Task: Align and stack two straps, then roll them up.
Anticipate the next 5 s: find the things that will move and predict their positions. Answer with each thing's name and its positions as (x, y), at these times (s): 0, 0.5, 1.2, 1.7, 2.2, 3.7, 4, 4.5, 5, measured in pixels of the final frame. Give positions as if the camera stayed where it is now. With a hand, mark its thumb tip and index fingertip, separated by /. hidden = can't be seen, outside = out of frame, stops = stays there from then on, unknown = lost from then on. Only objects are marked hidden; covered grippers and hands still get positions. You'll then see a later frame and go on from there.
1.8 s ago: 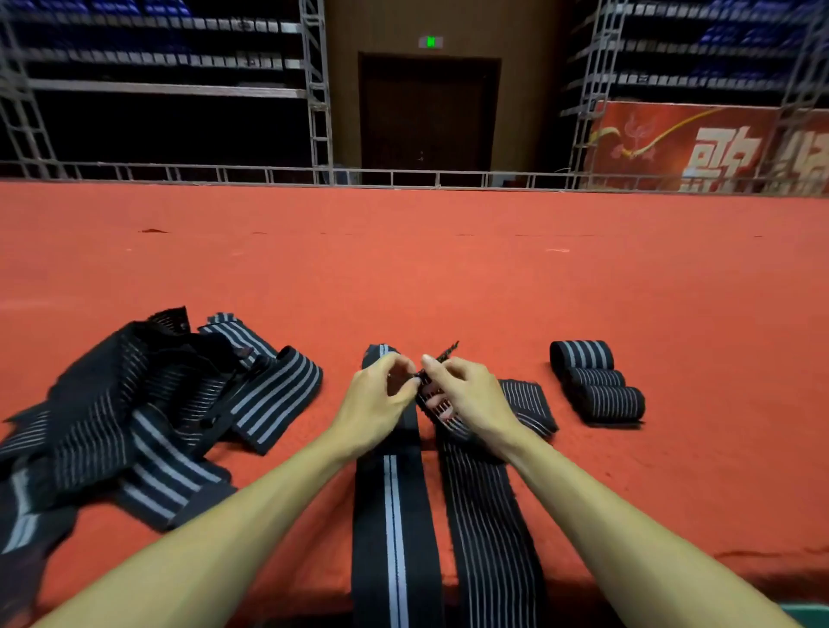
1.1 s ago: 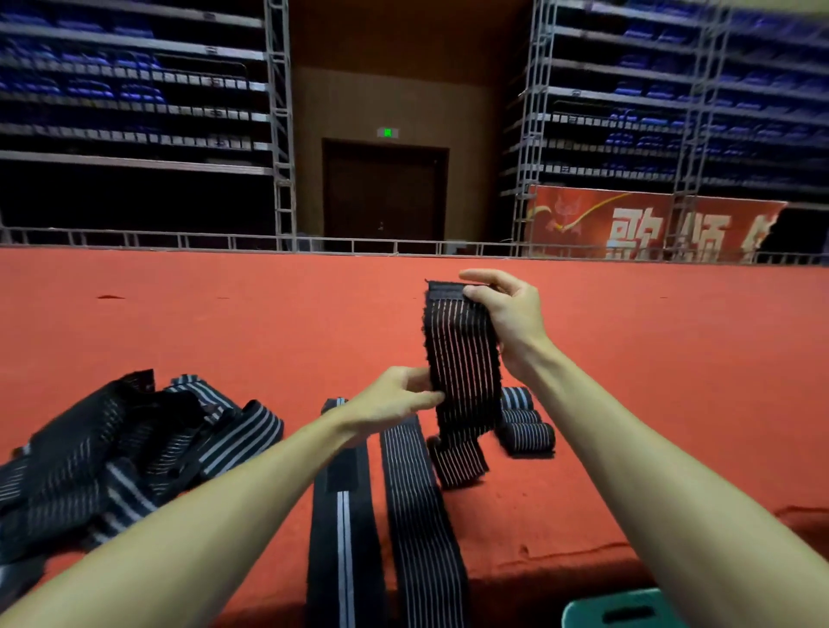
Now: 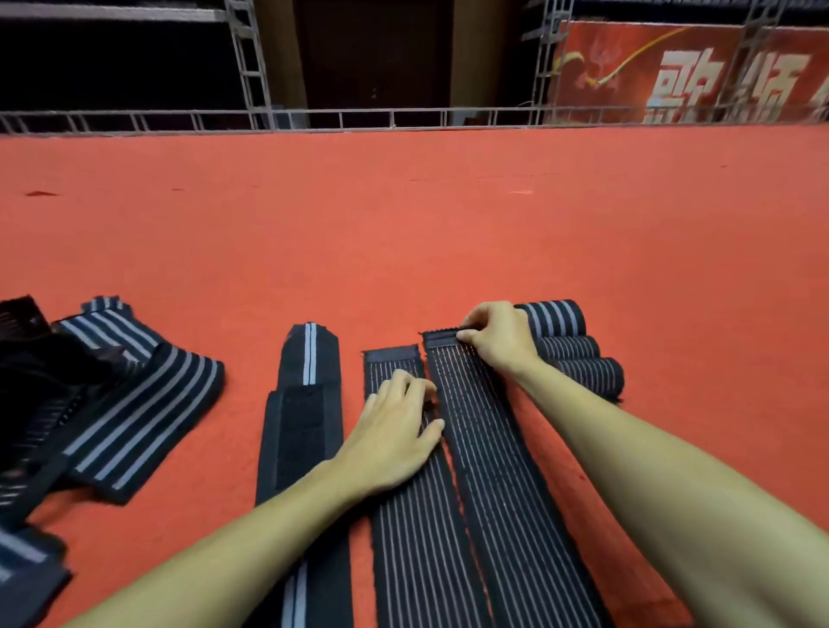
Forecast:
black strap with thin stripes: (505, 486) (508, 483) (508, 483) (508, 483) (506, 467) (420, 615) (318, 527) (333, 488) (340, 488)
black strap with thin stripes: (417, 499) (417, 499) (409, 449) (505, 452) (486, 451) outside (275, 571) (323, 481) (330, 478)
left hand: (445, 409)/(438, 382) (433, 399)/(432, 388) (386, 369)/(386, 370) (481, 397)/(491, 399) (423, 339)/(426, 337) (266, 291)/(341, 281) (282, 292)/(308, 294) (312, 344)/(313, 335) (311, 359)/(313, 350)
right hand: (455, 334)/(459, 333) (453, 335)/(449, 323) (391, 282)/(393, 281) (464, 318)/(464, 317) (456, 334)/(457, 335) (280, 215)/(297, 282) (302, 247)/(329, 292) (344, 316)/(338, 347) (335, 354)/(330, 362)

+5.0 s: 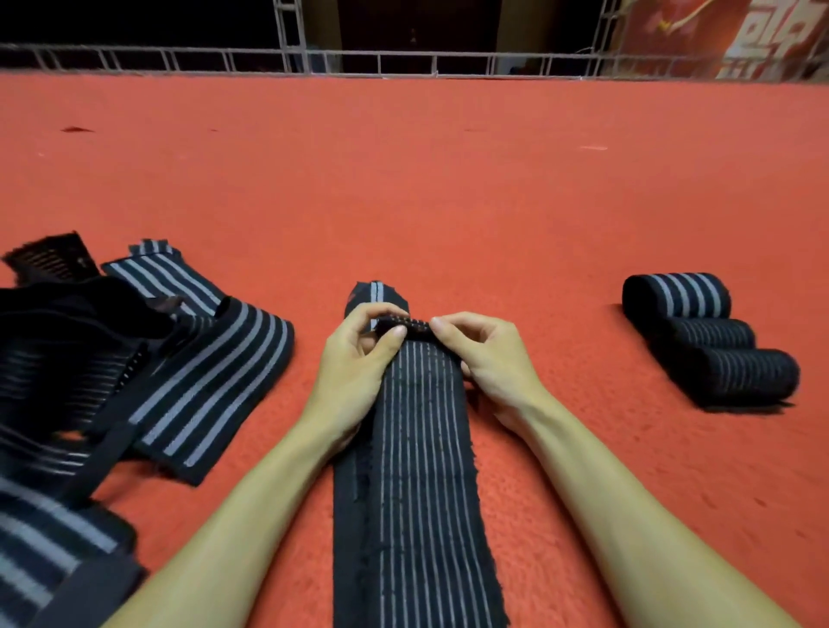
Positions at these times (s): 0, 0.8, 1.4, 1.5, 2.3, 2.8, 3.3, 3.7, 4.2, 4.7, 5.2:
black strap with thin stripes: (430, 479) (432, 471) (432, 474) (434, 469) (429, 456) (433, 459) (431, 463) (428, 459) (443, 462) (438, 453) (436, 432)
black strap with thin stripes: (430, 473) (432, 467) (433, 469) (435, 465) (431, 455) (434, 456) (431, 460) (431, 456) (448, 459) (444, 450) (443, 429)
left hand: (405, 328)/(409, 317) (400, 333)/(411, 320) (400, 318)/(412, 304) (399, 309)/(416, 312) (403, 323)/(413, 310) (395, 339)/(410, 308) (400, 321)/(409, 327) (392, 350)/(403, 305) (405, 322)/(407, 319) (407, 363)/(417, 303) (405, 323)/(405, 317)
right hand: (431, 323)/(423, 333) (433, 326)/(430, 321) (434, 337)/(431, 322) (437, 339)/(437, 322) (432, 323)/(432, 327) (428, 336)/(432, 317) (426, 359)/(436, 337) (422, 324)/(415, 329) (420, 356)/(424, 331) (428, 315)/(413, 328) (427, 330)/(419, 308)

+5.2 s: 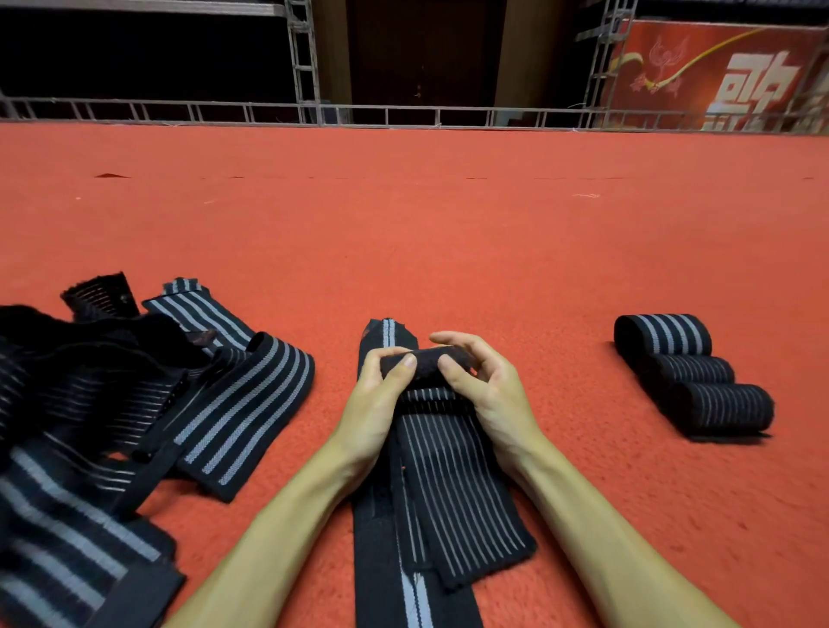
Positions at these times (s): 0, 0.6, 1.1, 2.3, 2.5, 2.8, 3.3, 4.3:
black strap with thin stripes: (447, 453) (409, 432) (431, 430) (431, 394) (439, 387) (433, 382) (475, 390) (769, 449)
black strap with thin stripes: (452, 453) (414, 432) (434, 430) (431, 394) (439, 387) (433, 382) (475, 390) (769, 449)
left hand: (418, 356)/(418, 352) (363, 341)/(356, 329) (427, 392)/(427, 329) (439, 380)/(417, 338) (415, 356)/(419, 348) (443, 391)/(418, 354) (446, 386)/(449, 362) (714, 447)/(700, 408)
right hand: (438, 363)/(430, 344) (405, 416)/(409, 352) (437, 339)/(432, 371) (437, 354)/(432, 351) (437, 368)/(435, 346) (447, 343)/(438, 356) (476, 382)/(482, 361) (760, 447)/(763, 418)

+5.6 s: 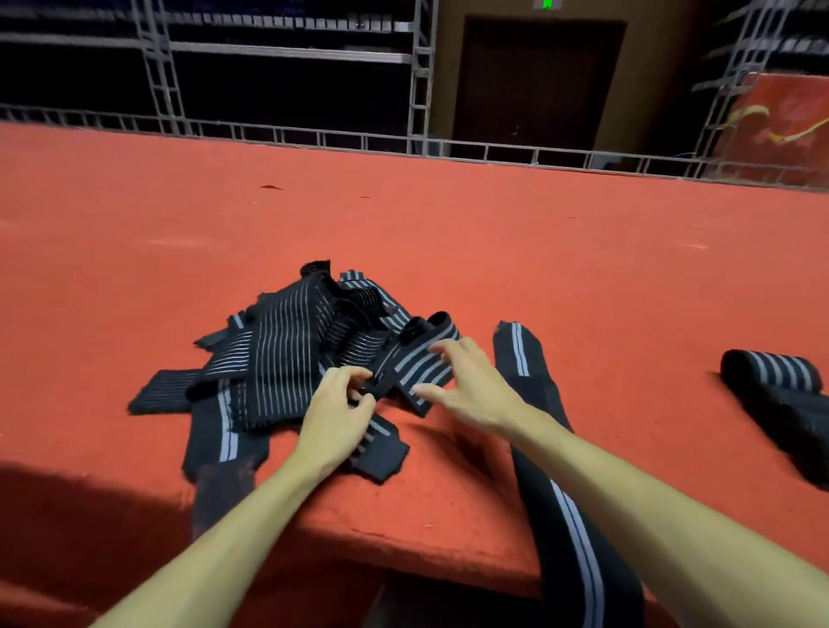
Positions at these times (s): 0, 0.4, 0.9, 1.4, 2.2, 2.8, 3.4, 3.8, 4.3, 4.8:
black strap with wide gray stripes: (421, 363) (417, 355) (456, 371) (464, 395) (500, 407) (589, 454) (509, 407) (646, 422) outside (827, 521)
left hand: (367, 400)/(374, 377) (368, 400)/(378, 383) (469, 404)/(472, 406) (508, 490)/(491, 448) (415, 413)/(405, 434) (494, 414)/(509, 413) (435, 386)/(450, 382) (479, 384)/(476, 373) (802, 424)/(792, 422) (744, 460)/(735, 466)
right hand: (412, 386)/(429, 348) (440, 382)/(423, 337) (526, 429)/(508, 415) (510, 459)/(500, 435) (597, 410)/(597, 426) (618, 426)/(621, 436) (457, 374)/(467, 365) (587, 289)/(568, 286) (798, 262)/(813, 282) (723, 350)/(724, 366)

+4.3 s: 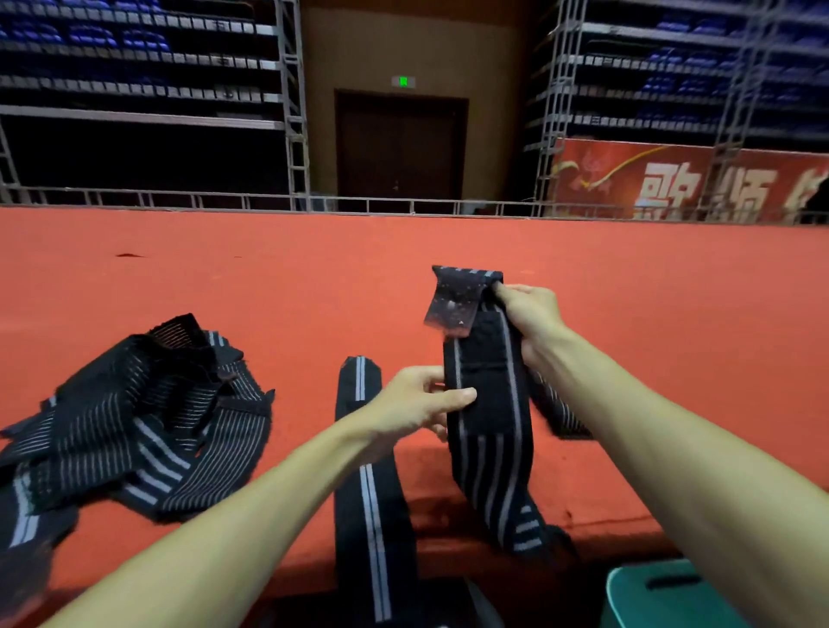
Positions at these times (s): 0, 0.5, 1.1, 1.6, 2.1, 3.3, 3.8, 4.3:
black strap with wide gray stripes: (490, 414) (502, 455) (486, 453) (410, 419) stops
black strap with wide gray stripes: (155, 464) (155, 464) (155, 464) (155, 464) (155, 464) (155, 464) (182, 448) (135, 390)
black strap with thin stripes: (227, 460) (227, 460) (227, 460) (227, 460) (227, 460) (261, 432) (260, 435) (239, 456)
left hand: (475, 392)/(480, 393) (489, 429)/(490, 435) (471, 418)/(459, 405) (421, 441)/(434, 440) (169, 452)/(197, 449) (168, 473)/(177, 442) (208, 443)/(182, 480) (99, 360)/(154, 374)
right hand: (481, 284)/(487, 297) (489, 352)/(491, 363) (475, 374)/(474, 378) (434, 399)/(426, 390) (251, 420)/(246, 411) (293, 440)/(274, 455) (269, 408)/(263, 412) (177, 403)/(175, 403)

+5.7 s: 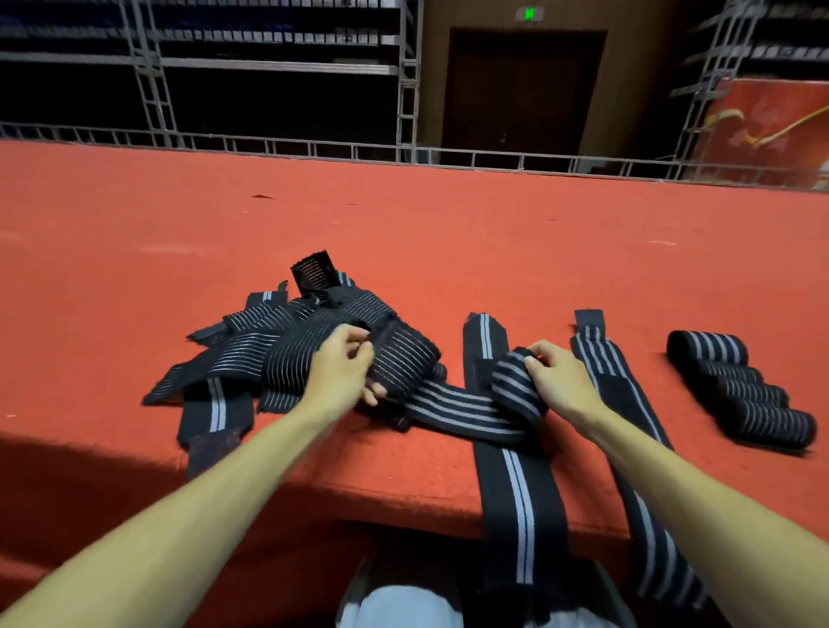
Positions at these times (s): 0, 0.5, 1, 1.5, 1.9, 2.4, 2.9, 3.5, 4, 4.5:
black strap with wide gray stripes: (479, 408) (424, 403) (368, 390) (515, 385) (561, 427) (585, 435) (555, 386) (515, 427) (582, 347) (664, 376)
black strap with thin stripes: (402, 360) (409, 381) (409, 381) (409, 381) (409, 381) (409, 381) (409, 381) (409, 381) (409, 381) hidden
left hand: (366, 343)/(371, 338) (324, 391)/(354, 369) (310, 365)/(310, 364) (360, 356)/(364, 355) (476, 389)/(479, 384) (574, 428)/(594, 394) (537, 351)/(540, 353) (457, 399)/(497, 376) (545, 349)/(541, 349) (675, 313)/(686, 318)
right hand: (528, 357)/(518, 363) (460, 362)/(453, 348) (365, 397)/(386, 370) (505, 328)/(505, 337) (579, 401)/(575, 400) (619, 401)/(607, 401) (629, 426)/(614, 401) (542, 449)/(545, 444) (690, 272)/(692, 270) (748, 244)/(764, 204)

